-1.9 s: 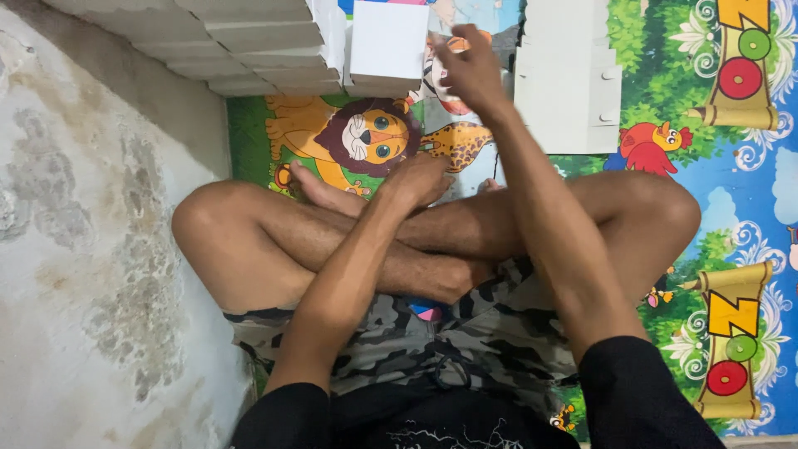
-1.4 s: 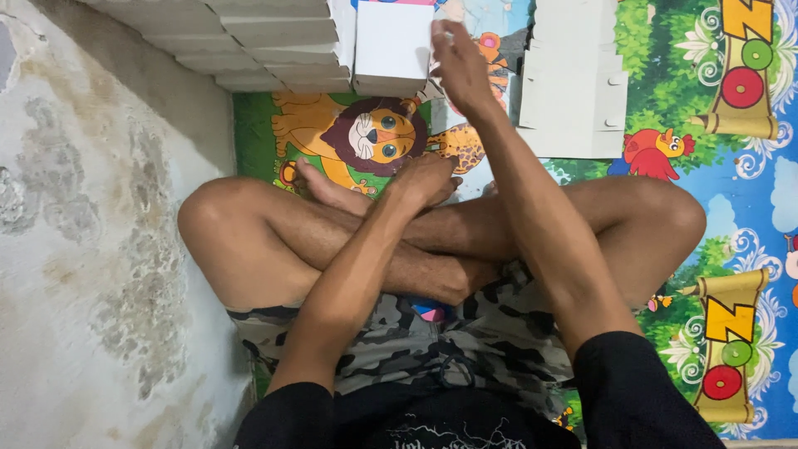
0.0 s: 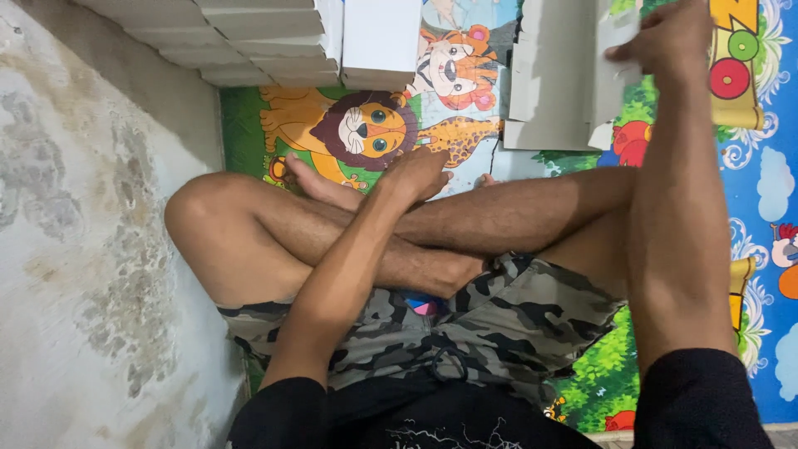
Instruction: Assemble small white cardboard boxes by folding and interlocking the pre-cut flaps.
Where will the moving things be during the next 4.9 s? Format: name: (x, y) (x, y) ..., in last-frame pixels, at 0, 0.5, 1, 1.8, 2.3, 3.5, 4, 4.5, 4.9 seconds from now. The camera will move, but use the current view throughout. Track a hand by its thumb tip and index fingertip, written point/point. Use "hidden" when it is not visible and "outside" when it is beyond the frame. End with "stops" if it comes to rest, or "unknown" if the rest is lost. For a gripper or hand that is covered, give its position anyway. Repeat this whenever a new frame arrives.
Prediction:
white pre-cut cardboard box blank: (580, 65) (632, 59) (437, 121) (480, 153) (488, 161) (461, 184) (449, 192) stops
left hand: (450, 175)/(439, 169) (473, 141)/(471, 125) (364, 73)/(432, 76) (400, 83)/(441, 74) (442, 117)/(453, 56) (451, 115)/(455, 71) (455, 107)/(461, 99) stops
right hand: (605, 53)/(637, 42) (659, 20)/(703, 25) (375, 174)/(388, 130) (523, 104)/(534, 90) (518, 98)/(528, 76) (482, 106)/(501, 81) (467, 108)/(472, 103) stops

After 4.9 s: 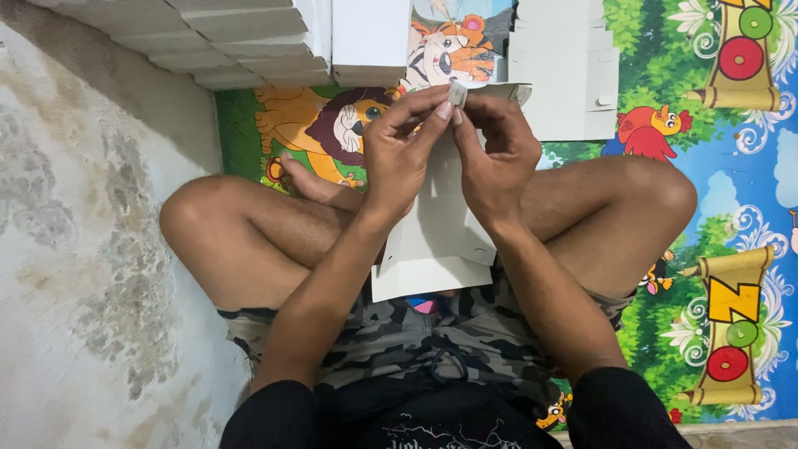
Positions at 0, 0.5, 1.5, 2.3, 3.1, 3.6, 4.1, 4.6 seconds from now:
white pre-cut cardboard box blank: (443, 200) (442, 198) (438, 205) (427, 155) (408, 100) (391, 105) (405, 129) (411, 127)
left hand: (449, 108)/(451, 95) (446, 110)/(449, 95) (455, 118)/(458, 94) (364, 72)/(351, 51) (444, 117)/(424, 84) (431, 123)/(412, 105) (432, 148)/(410, 123) (418, 155)/(420, 133)
right hand: (457, 110)/(464, 101) (468, 109)/(465, 98) (456, 118)/(465, 121) (559, 82)/(556, 76) (474, 109)/(461, 96) (488, 109)/(489, 95) (467, 113)/(470, 106) (473, 105)/(479, 100)

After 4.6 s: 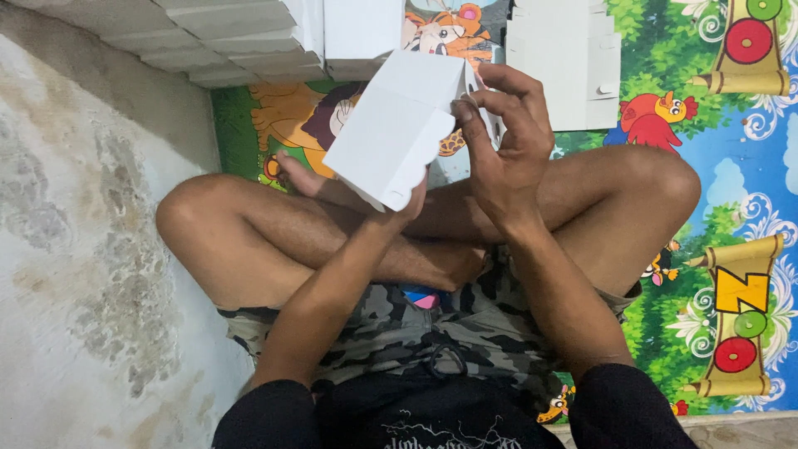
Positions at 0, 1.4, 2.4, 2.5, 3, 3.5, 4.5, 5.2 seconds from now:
white pre-cut cardboard box blank: (405, 125) (385, 144) (393, 145) (408, 122) (481, 71) (378, 123) (384, 111) (385, 109)
left hand: (416, 152)/(416, 130) (406, 203)/(395, 170) (495, 187)/(481, 137) (496, 189)/(485, 139) (466, 139)/(468, 135) (427, 137)/(425, 108) (424, 119)/(431, 116) (425, 114)/(428, 103)
right hand: (464, 103)/(470, 97) (435, 137)/(461, 138) (430, 133)/(459, 130) (473, 116)/(480, 113) (549, 70)/(565, 83) (431, 138)/(446, 128) (454, 109)/(454, 107) (449, 115)/(449, 112)

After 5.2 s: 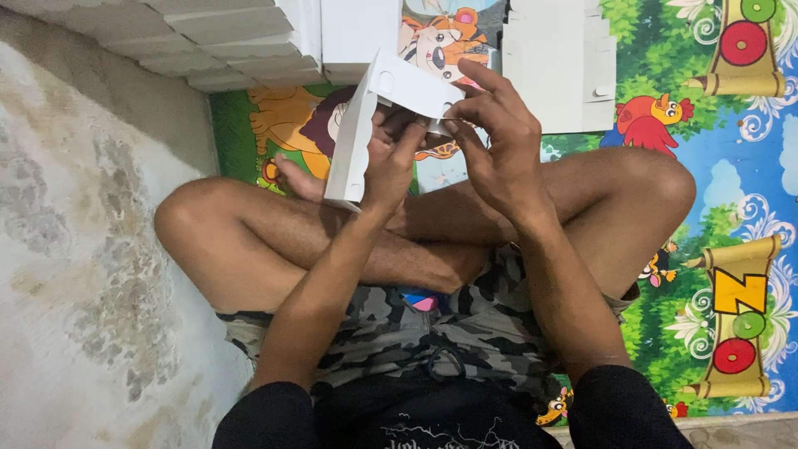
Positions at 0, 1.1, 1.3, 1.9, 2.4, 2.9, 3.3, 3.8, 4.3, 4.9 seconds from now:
white pre-cut cardboard box blank: (387, 112) (398, 92) (394, 104) (388, 109) (387, 111) (391, 100) (397, 86) (488, 142) (481, 80) (412, 113)
left hand: (426, 117)/(429, 107) (440, 127)/(433, 114) (443, 132)/(437, 111) (442, 133)/(440, 114) (443, 131)/(440, 106) (438, 132)/(442, 120) (448, 146)/(445, 128) (431, 117)/(432, 132) (430, 123)/(443, 113) (431, 116)/(431, 108)
right hand: (451, 118)/(451, 115) (446, 119)/(447, 113) (444, 123)/(446, 117) (441, 126)/(446, 122) (449, 130)/(452, 117) (443, 134)/(454, 124) (488, 117)/(491, 94) (516, 131)/(511, 77) (541, 71)/(545, 79) (459, 113)/(452, 105)

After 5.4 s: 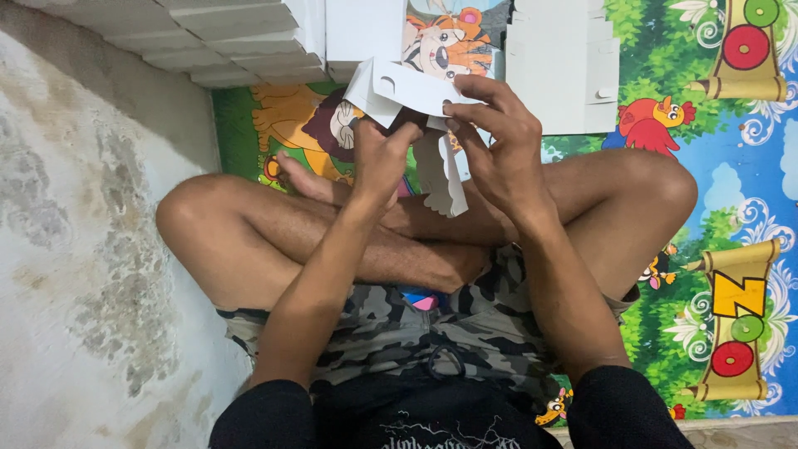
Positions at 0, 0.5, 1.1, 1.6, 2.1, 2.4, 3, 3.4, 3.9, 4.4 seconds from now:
white pre-cut cardboard box blank: (414, 112) (416, 107) (420, 109) (414, 117) (416, 117) (421, 118) (416, 111) (416, 122) (422, 130) (414, 127)
left hand: (418, 131)/(408, 137) (436, 123)/(440, 111) (432, 122)/(432, 116) (442, 125)/(436, 106) (440, 131)/(439, 114) (448, 129)/(439, 109) (427, 131)/(426, 104) (434, 135)/(412, 105) (444, 136)/(424, 104) (441, 133)/(431, 113)
right hand: (452, 116)/(445, 107) (455, 112)/(448, 105) (460, 112)/(453, 105) (459, 112)/(454, 105) (462, 115)/(459, 109) (473, 114)/(464, 108) (460, 116)/(448, 107) (454, 127)/(451, 120) (459, 129)/(458, 122) (456, 135)/(460, 120)

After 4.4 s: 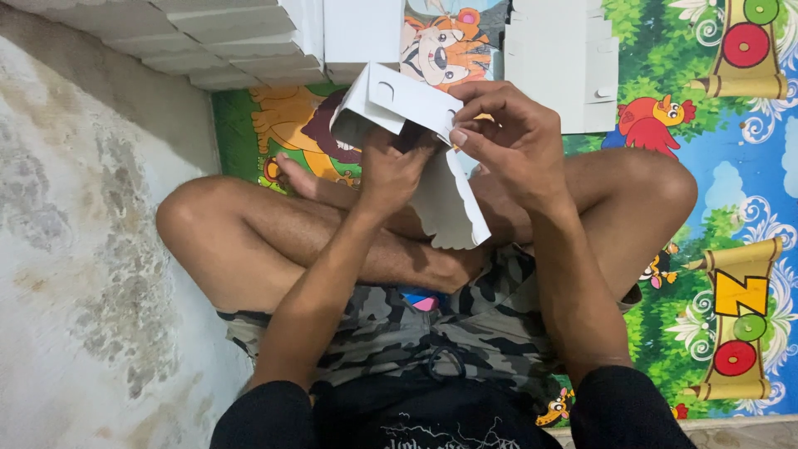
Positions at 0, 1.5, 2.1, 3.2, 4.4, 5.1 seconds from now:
white pre-cut cardboard box blank: (411, 127) (433, 110) (433, 109) (431, 105) (415, 109) (416, 106)
left hand: (439, 133)/(429, 113) (408, 96)/(403, 121) (435, 123)/(440, 122) (438, 125)/(435, 128) (436, 131)/(431, 122) (432, 135)/(445, 129)
right hand: (453, 135)/(458, 120) (460, 132)/(471, 120) (455, 118)/(454, 109) (457, 109)/(460, 104) (448, 123)/(454, 122) (447, 139)/(463, 105)

